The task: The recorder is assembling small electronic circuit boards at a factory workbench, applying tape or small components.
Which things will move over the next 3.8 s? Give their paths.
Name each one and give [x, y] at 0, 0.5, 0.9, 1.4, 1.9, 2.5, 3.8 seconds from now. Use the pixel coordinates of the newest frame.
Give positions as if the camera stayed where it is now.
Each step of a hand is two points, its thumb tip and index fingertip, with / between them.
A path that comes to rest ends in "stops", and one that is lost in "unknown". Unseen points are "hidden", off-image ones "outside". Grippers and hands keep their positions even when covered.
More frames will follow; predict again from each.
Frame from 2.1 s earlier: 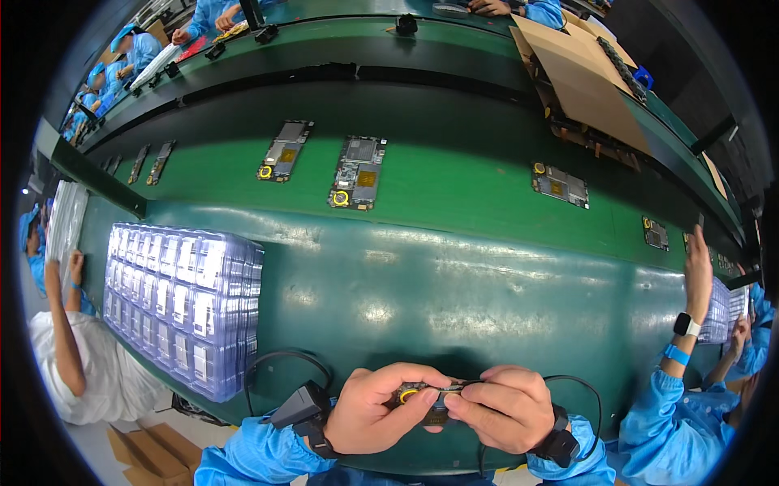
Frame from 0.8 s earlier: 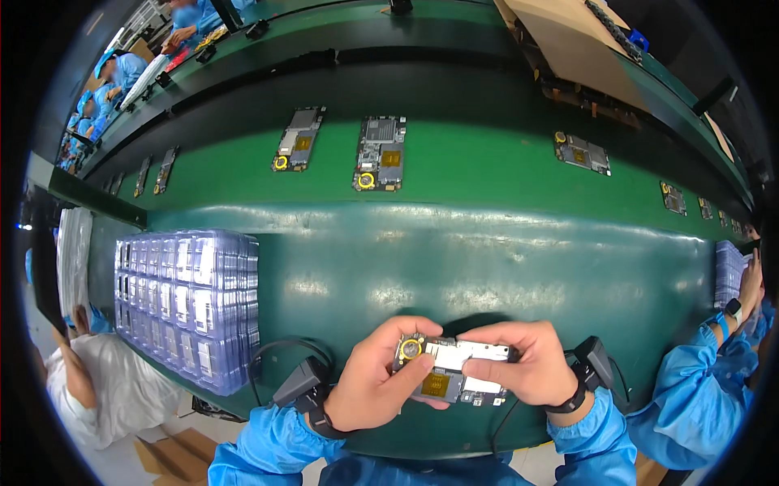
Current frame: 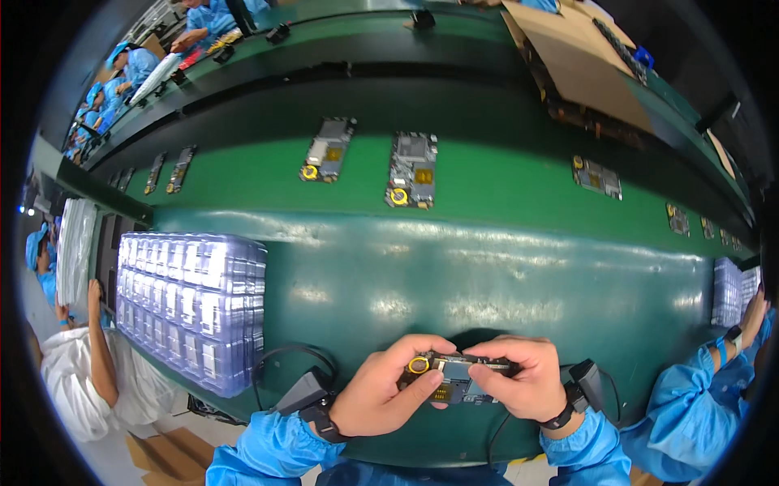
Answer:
circuit board with yellow ring: [458, 377] [333, 390] [182, 206] [174, 197] stops
circuit board with yellow ring: [329, 149] [329, 149] [345, 146] [361, 144] [408, 176] [405, 366] [319, 428]
left hand: [436, 374]/[448, 346] [414, 294]/[410, 262] [319, 250]/[333, 230] [322, 250]/[336, 228] [376, 262]/[353, 235] [394, 353]/[387, 317] [333, 400]/[337, 374]
right hand: [473, 375]/[467, 354] [459, 340]/[454, 300] [333, 190]/[330, 157] [357, 177]/[374, 115] [439, 174]/[451, 147] [463, 346]/[473, 322] [385, 420]/[403, 378]

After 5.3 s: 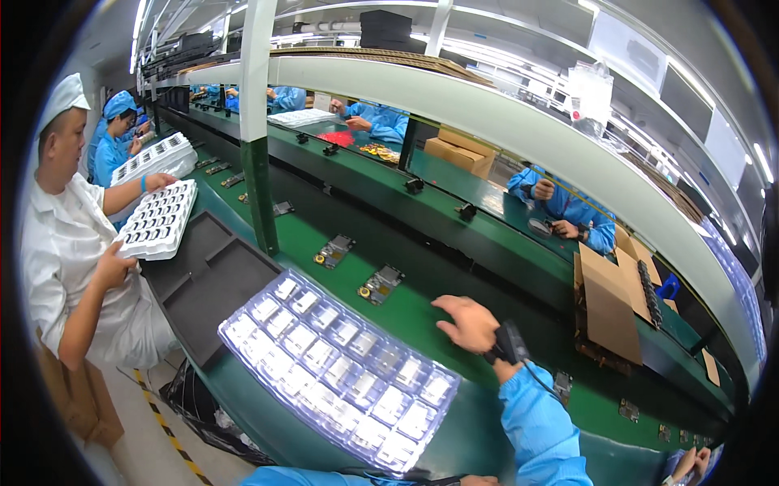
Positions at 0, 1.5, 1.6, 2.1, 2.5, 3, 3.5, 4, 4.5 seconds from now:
circuit board with yellow ring: [381, 284] [510, 469] [511, 469] [512, 470] [514, 471] [516, 472] [519, 472] outside [487, 481]
small metal shield cover: hidden hidden hidden hidden hidden [538, 475] [525, 466] [505, 475] [508, 474]
left hand: outside [505, 459]/[506, 452] [506, 461]/[509, 455] [514, 479]/[520, 466] [519, 481]/[527, 469] [508, 461]/[513, 442] [501, 470]/[507, 461] [493, 481]/[490, 479] [486, 481]/[493, 458]
right hand: [443, 323]/[438, 303] [505, 453]/[520, 421] [435, 426]/[428, 406] [272, 349]/[269, 340] [293, 342]/[290, 336] [552, 481]/[547, 478] [527, 475]/[536, 463] outside/[515, 472] outside/[518, 476]

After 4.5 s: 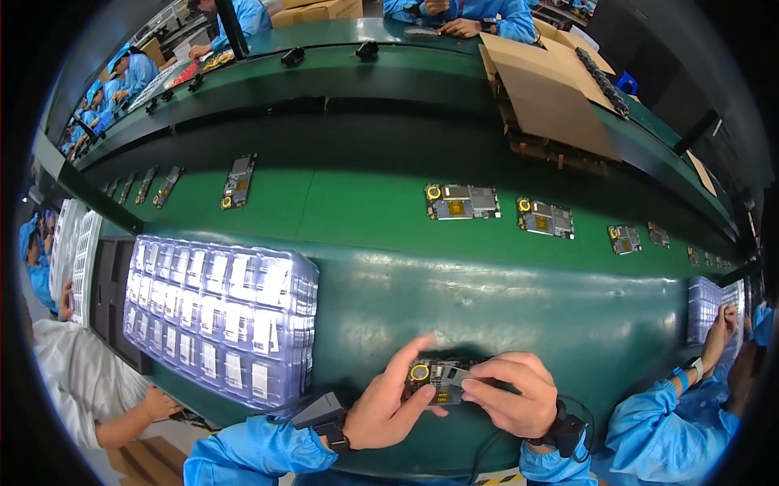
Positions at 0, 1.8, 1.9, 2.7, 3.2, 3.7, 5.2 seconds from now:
circuit board with yellow ring: [443, 380] [442, 402] [439, 402] [436, 408] [432, 407] [439, 407] [432, 394]
small metal shield cover: [456, 375] [443, 398] [441, 399] [436, 405] [433, 405] [438, 405] [425, 387]
left hand: [432, 388]/[434, 348] [427, 408]/[431, 375] [426, 406]/[428, 379] [423, 412]/[424, 384] [421, 411]/[420, 384] [419, 413]/[416, 390] [411, 384]/[415, 371]
right hand: [472, 395]/[470, 380] [456, 410]/[454, 402] [454, 411]/[451, 403] [456, 414]/[450, 409] [450, 417]/[449, 406] [448, 411]/[451, 395] [439, 389]/[436, 375]

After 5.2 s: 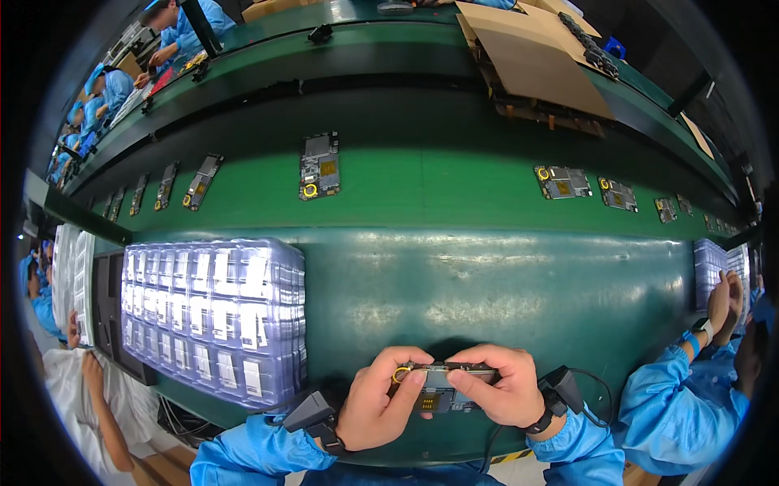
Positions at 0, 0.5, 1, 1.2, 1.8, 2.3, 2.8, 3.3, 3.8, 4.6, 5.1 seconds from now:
circuit board with yellow ring: [446, 385] [438, 387] [441, 392] [442, 394] [446, 398] [446, 398] [450, 391] [451, 336] [358, 177] hidden hidden
circuit board with yellow ring: [203, 181] [203, 181] [203, 181] [203, 181] [203, 181] [203, 181] [203, 181] [203, 181] [203, 181] [278, 184] [272, 169]
small metal shield cover: [438, 378] [431, 376] [435, 381] [437, 382] [442, 385] [439, 383] [440, 377] [437, 331] [337, 171] hidden hidden
left hand: [422, 375]/[426, 359] [414, 367]/[426, 359] [420, 378]/[429, 363] [422, 381]/[429, 365] [427, 385]/[434, 368] [437, 390]/[437, 364] [440, 383]/[441, 359] [427, 354]/[411, 314] [469, 387]/[472, 371] [468, 374]/[471, 362] [464, 378]/[467, 366]
right hand: [453, 379]/[450, 363] [450, 367]/[440, 361] [452, 373]/[442, 363] [455, 376]/[445, 364] [459, 383]/[451, 368] [456, 385]/[446, 369] [463, 380]/[454, 353] [468, 365]/[453, 326] [361, 201]/[356, 172] [309, 171]/[279, 165] [318, 168]/[290, 143]

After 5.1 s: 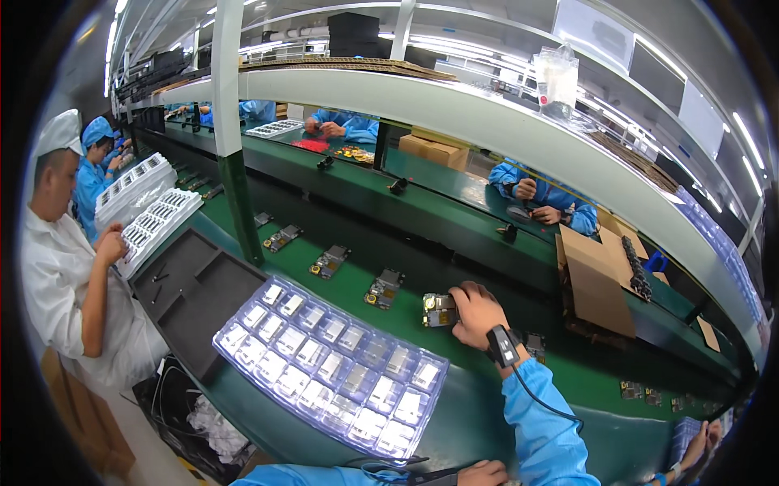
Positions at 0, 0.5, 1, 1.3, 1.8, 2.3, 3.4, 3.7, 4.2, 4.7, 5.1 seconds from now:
circuit board with yellow ring: [443, 310] [437, 306] [444, 311] [449, 315] [449, 315] [449, 315] [522, 342] [543, 403] [521, 431] [526, 421] [530, 359]
small metal shield cover: hidden hidden hidden hidden [294, 301] [466, 283] [534, 322] [556, 394] [554, 430] [534, 407] [534, 331]
left hand: outside/[502, 483] outside/[500, 479] outside/[503, 477] outside/[503, 480] outside/[500, 483] outside/[505, 481] [489, 485]/[502, 474] [490, 467]/[495, 445] [466, 459]/[487, 455] [466, 458]/[481, 444] [489, 459]/[483, 423]
right hand: [461, 322]/[452, 296] [443, 323]/[448, 298] [372, 318]/[364, 304] [308, 301]/[295, 295] [305, 301]/[298, 295] [469, 311]/[463, 298] [514, 371]/[533, 330] [527, 433]/[546, 402] [518, 465]/[541, 434] [528, 453]/[540, 412] [526, 381]/[533, 341]

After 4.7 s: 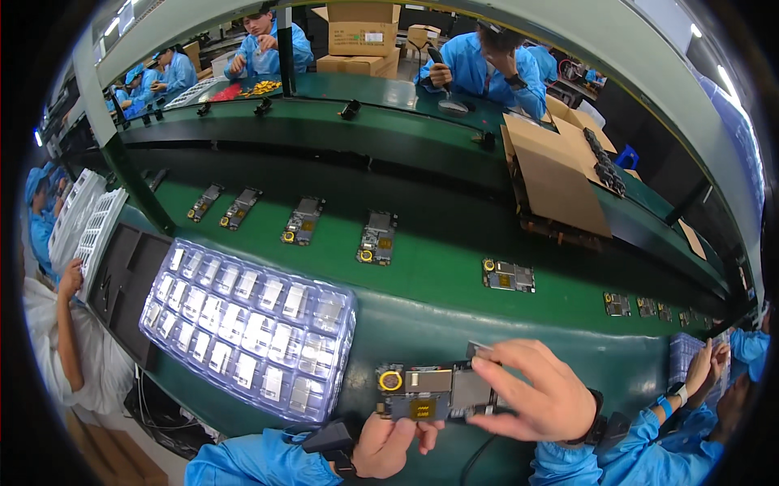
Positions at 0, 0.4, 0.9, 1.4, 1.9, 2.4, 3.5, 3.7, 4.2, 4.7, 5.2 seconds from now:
circuit board with yellow ring: [436, 392] [455, 282] [506, 282] stops
circuit board with yellow ring: [377, 237] [377, 237] [377, 237] [428, 245] [448, 393] [440, 416] [439, 438] [443, 444] [444, 450] [444, 449] [434, 452]
small metal shield cover: [480, 351] [483, 242] [407, 198] [432, 193] [496, 387] [440, 438] [449, 465] [457, 431] [454, 439] stops
left hand: [404, 420]/[430, 396] [446, 413]/[435, 365] [457, 417]/[453, 375] [441, 396]/[424, 356] [442, 408]/[446, 383] [441, 432]/[448, 399] [449, 453]/[461, 421] [442, 444]/[458, 416] [443, 449]/[463, 423] [445, 446]/[463, 422] unknown
right hand: [483, 414]/[484, 362] [484, 307]/[484, 254] [414, 267]/[414, 204] [419, 280]/[435, 201] [482, 404]/[499, 389] [455, 434]/[451, 424] [463, 465]/[460, 454] [470, 444]/[471, 432] [460, 451]/[464, 436] unknown

